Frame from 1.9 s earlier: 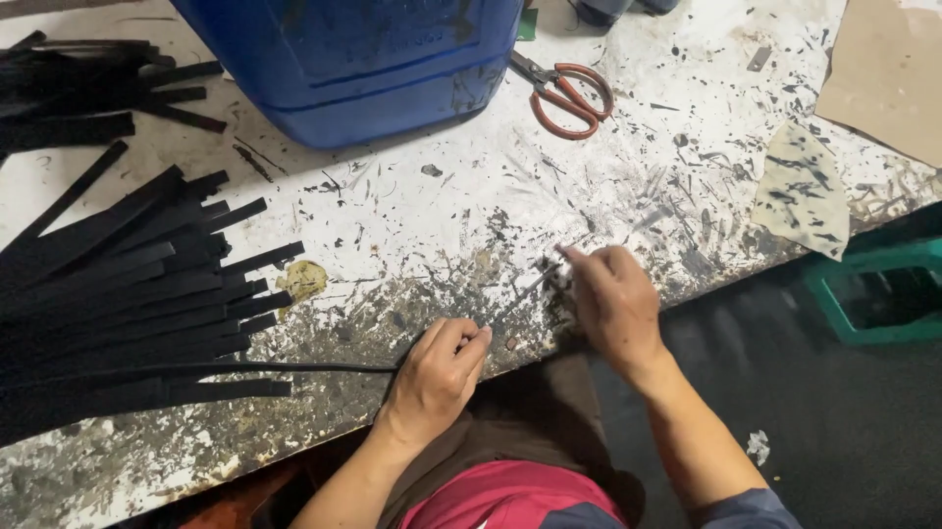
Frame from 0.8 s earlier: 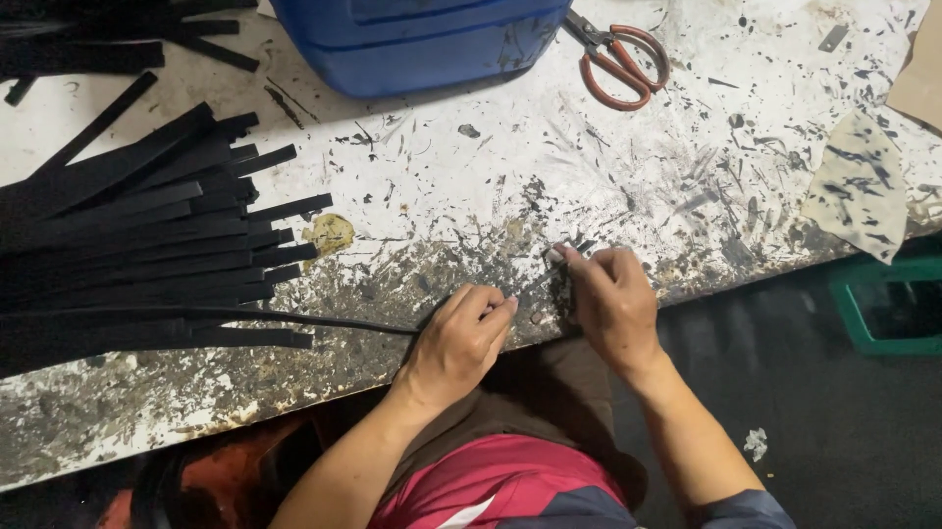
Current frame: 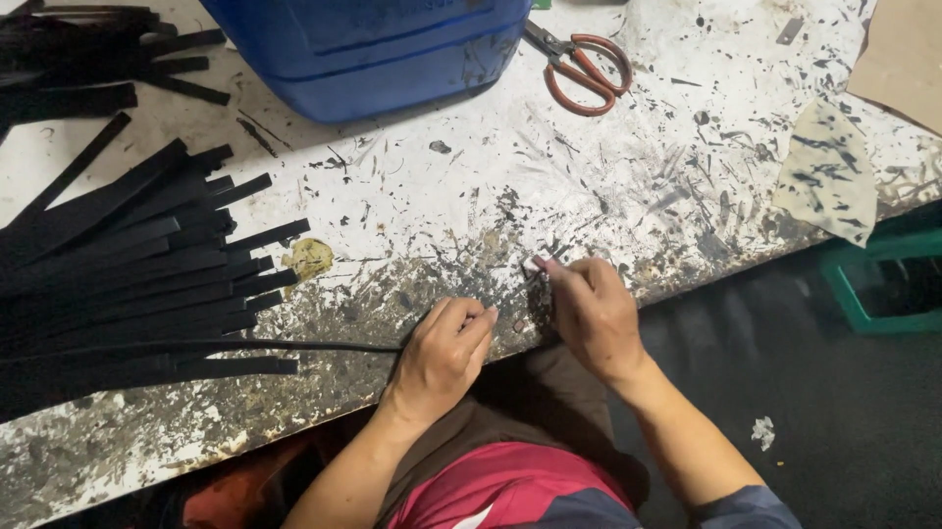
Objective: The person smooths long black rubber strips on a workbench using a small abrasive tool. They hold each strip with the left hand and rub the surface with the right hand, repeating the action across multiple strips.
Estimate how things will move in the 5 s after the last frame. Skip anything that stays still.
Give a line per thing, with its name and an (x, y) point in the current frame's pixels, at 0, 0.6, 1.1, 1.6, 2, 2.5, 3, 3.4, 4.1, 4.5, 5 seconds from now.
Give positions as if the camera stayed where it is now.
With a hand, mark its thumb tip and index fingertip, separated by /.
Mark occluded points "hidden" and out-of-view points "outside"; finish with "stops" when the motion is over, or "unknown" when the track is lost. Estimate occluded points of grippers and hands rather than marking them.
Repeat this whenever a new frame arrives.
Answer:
long black rubber strip: (191, 345) (185, 349) (186, 350) (182, 351) (210, 337) (213, 334) (217, 333) stops
small dark abrasive tool: (539, 267) (565, 245) (582, 232) (589, 234) (601, 242) (503, 295) (549, 257) (544, 266) (501, 299) (517, 285) (549, 258)
left hand: (488, 316)/(491, 320) (486, 317)/(488, 323) (487, 318)/(489, 322) (484, 322)/(489, 324) (531, 300)/(539, 293) (498, 313)/(502, 311) (499, 314)/(503, 316) (499, 312)/(503, 312) (501, 312)/(504, 310) (503, 312)/(505, 310) (490, 320)/(493, 315)
right hand: (556, 277)/(549, 273) (583, 257)/(576, 257) (606, 241)/(597, 234) (608, 256)/(598, 241) (619, 266)/(605, 235) (535, 318)/(509, 298) (575, 277)/(552, 254) (563, 284)/(543, 265) (536, 314)/(516, 295) (546, 302)/(522, 287) (576, 277)/(555, 259)

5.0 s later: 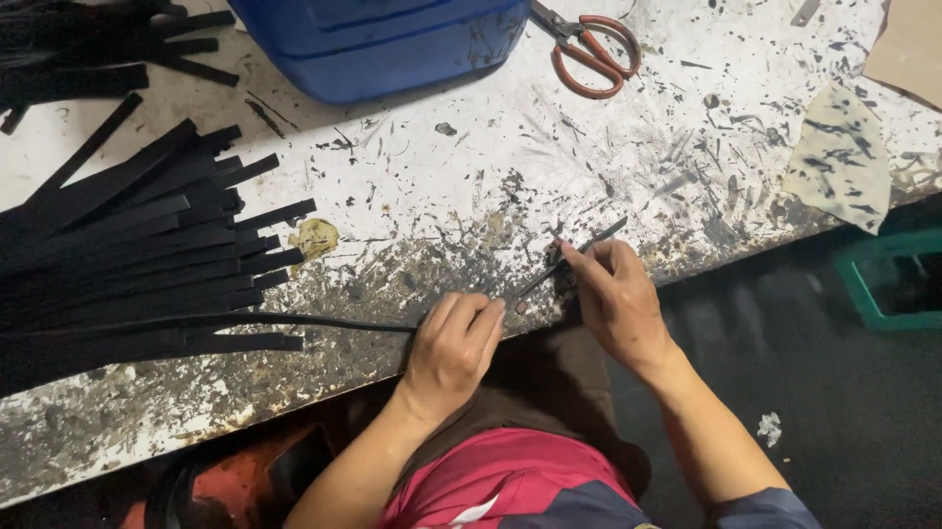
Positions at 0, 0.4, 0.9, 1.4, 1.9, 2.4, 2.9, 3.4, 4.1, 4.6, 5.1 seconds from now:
long black rubber strip: (235, 317) (273, 312) (285, 311) (286, 311) (285, 312) (282, 312) (291, 332) stops
small dark abrasive tool: (559, 250) (539, 268) (562, 249) (564, 248) (564, 246) (522, 280) (567, 244) (513, 283) (531, 269) (552, 255) (563, 240)
left hand: (499, 311)/(501, 305) (524, 301)/(524, 305) (522, 299)/(522, 297) (524, 299)/(522, 297) (524, 300)/(522, 298) (520, 297)/(522, 297) (502, 313)/(502, 311) (513, 302)/(513, 302) stops
right hand: (586, 269)/(565, 251) (557, 299)/(540, 268) (587, 274)/(571, 248) (586, 269)/(568, 247) (586, 265)/(571, 246) (552, 302)/(529, 287) (590, 267)/(570, 246) (537, 312)/(517, 292) (559, 292)/(537, 270) (572, 278)/(554, 256) (584, 261)/(568, 242)

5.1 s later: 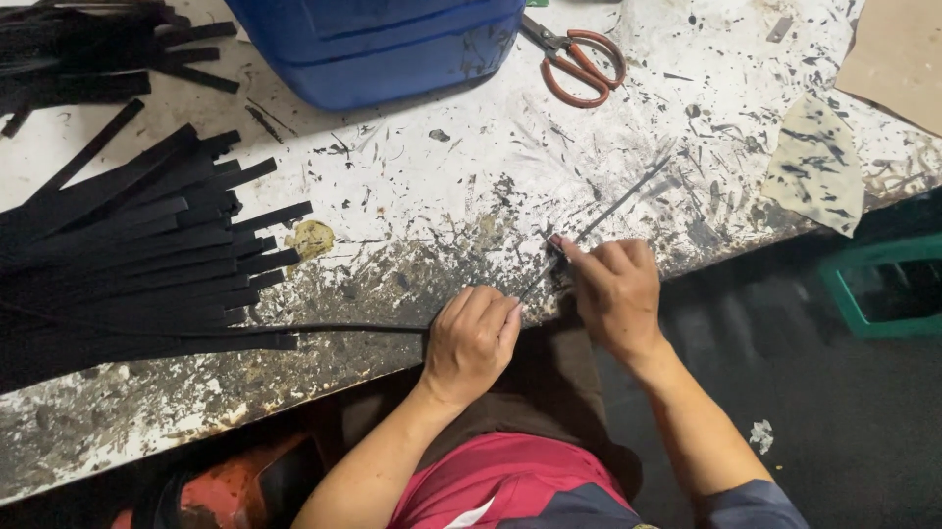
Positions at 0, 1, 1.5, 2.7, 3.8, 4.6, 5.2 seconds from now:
long black rubber strip: (294, 328) (296, 329) (297, 336) (316, 325) (302, 333) (308, 338) (323, 346)
small dark abrasive tool: (558, 245) (526, 274) (605, 234) (537, 254) (561, 239) (552, 261) hidden
left hand: (515, 306)/(513, 307) (514, 308)/(514, 308) (487, 329)/(479, 312) (516, 297)/(514, 296) (520, 300)/(520, 299) (528, 302)/(522, 287) (417, 454)/(356, 413)
right hand: (578, 266)/(563, 248) (553, 292)/(529, 276) (621, 254)/(612, 232) (564, 273)/(548, 253) (585, 254)/(570, 240) (570, 277)/(557, 256) (492, 325)/(484, 318)

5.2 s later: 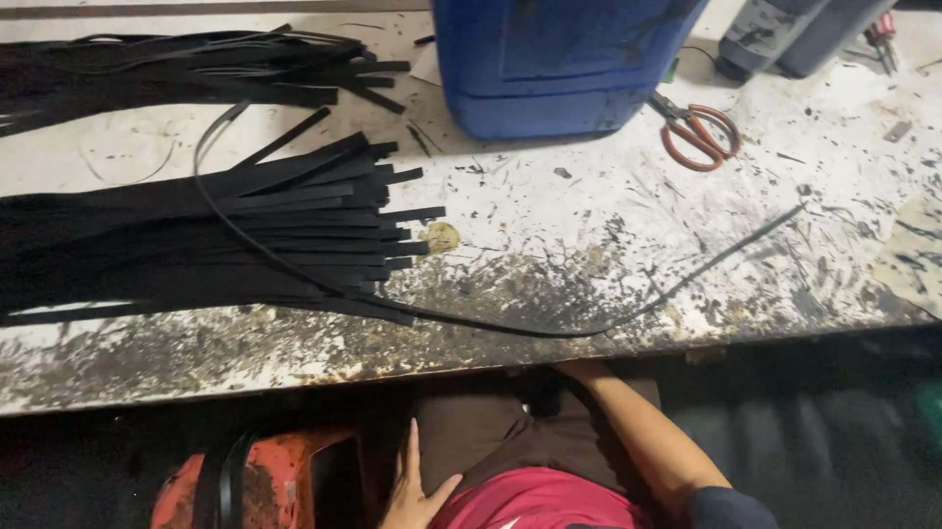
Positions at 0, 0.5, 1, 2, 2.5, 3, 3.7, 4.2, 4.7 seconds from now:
long black rubber strip: (419, 313) (419, 313) (419, 313) (419, 313) (399, 349) (420, 362) (431, 356) stops
small dark abrasive tool: hidden hidden hidden (559, 325) (675, 329) (560, 361) (576, 360) (679, 303) (670, 310)
left hand: (458, 478)/(409, 423) (471, 474)/(420, 418) (477, 470)/(424, 417) (498, 454)/(477, 408) (527, 364)/(528, 358) (553, 376)/(555, 376) (569, 377)/(567, 377) stops
right hand: (549, 369)/(542, 361) (532, 366)/(527, 360) (537, 379)/(539, 376) (577, 344)/(566, 321) (683, 344)/(682, 322) (590, 388)/(572, 367) (609, 384)/(590, 362) (699, 328)/(683, 307) (687, 338)/(672, 311)

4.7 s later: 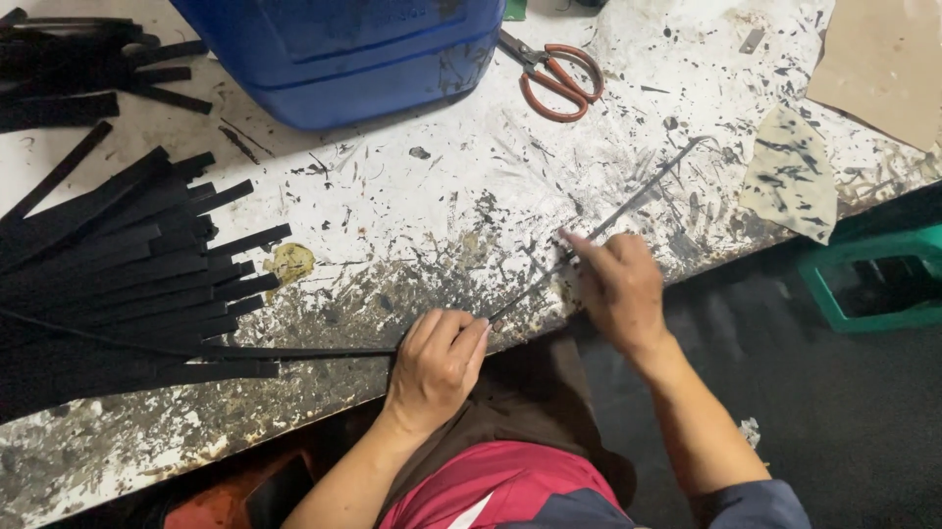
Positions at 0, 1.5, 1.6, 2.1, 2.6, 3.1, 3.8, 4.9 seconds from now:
long black rubber strip: (321, 353) (345, 347) (339, 350) (363, 352) (370, 348) (371, 354) (401, 349) (423, 342)
small dark abrasive tool: (568, 240) (531, 275) (545, 264) (541, 257) (496, 296) (555, 253) (485, 293) (509, 264)
right hand: (589, 263)/(569, 241) (552, 290)/(534, 274) (568, 276)/(552, 262) (564, 275)/(549, 259) (522, 307)/(501, 291) (569, 268)/(559, 255) (515, 308)/(492, 291) (531, 282)/(517, 268)

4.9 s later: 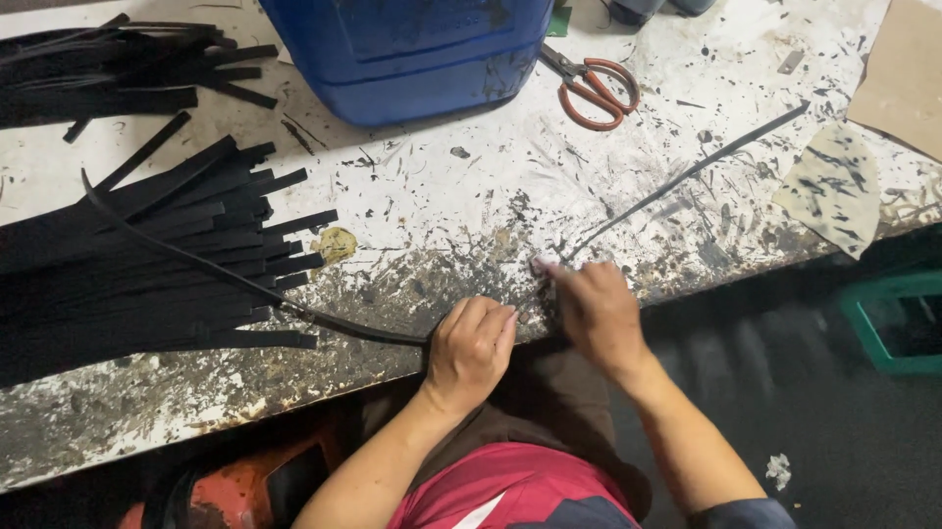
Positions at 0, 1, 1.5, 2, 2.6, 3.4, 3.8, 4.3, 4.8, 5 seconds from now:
long black rubber strip: (453, 335) (455, 341) (468, 329) (463, 337) (485, 321) (486, 329) (526, 307) (535, 301) (541, 292) (552, 286)
small dark abrasive tool: (540, 267) (566, 243) (519, 285) (577, 231) (504, 299) (571, 240) (559, 261) (523, 292) (566, 263) (536, 275)
left hand: (512, 314)/(512, 314) (494, 329)/(491, 325) (512, 316)/(511, 312) (503, 326)/(502, 321) (510, 317)/(509, 314) (477, 338)/(474, 334) (521, 317)/(520, 317) (525, 312)/(524, 316) (505, 323)/(505, 321) (524, 310)/(524, 310)
right hand: (560, 286)/(547, 271) (585, 257)/(572, 247) (543, 298)/(526, 288) (594, 243)/(587, 235) (542, 296)/(526, 284) (585, 260)/(581, 242) (577, 271)/(568, 263) (546, 299)/(537, 292) (578, 279)/(568, 265) (551, 286)/(543, 277)

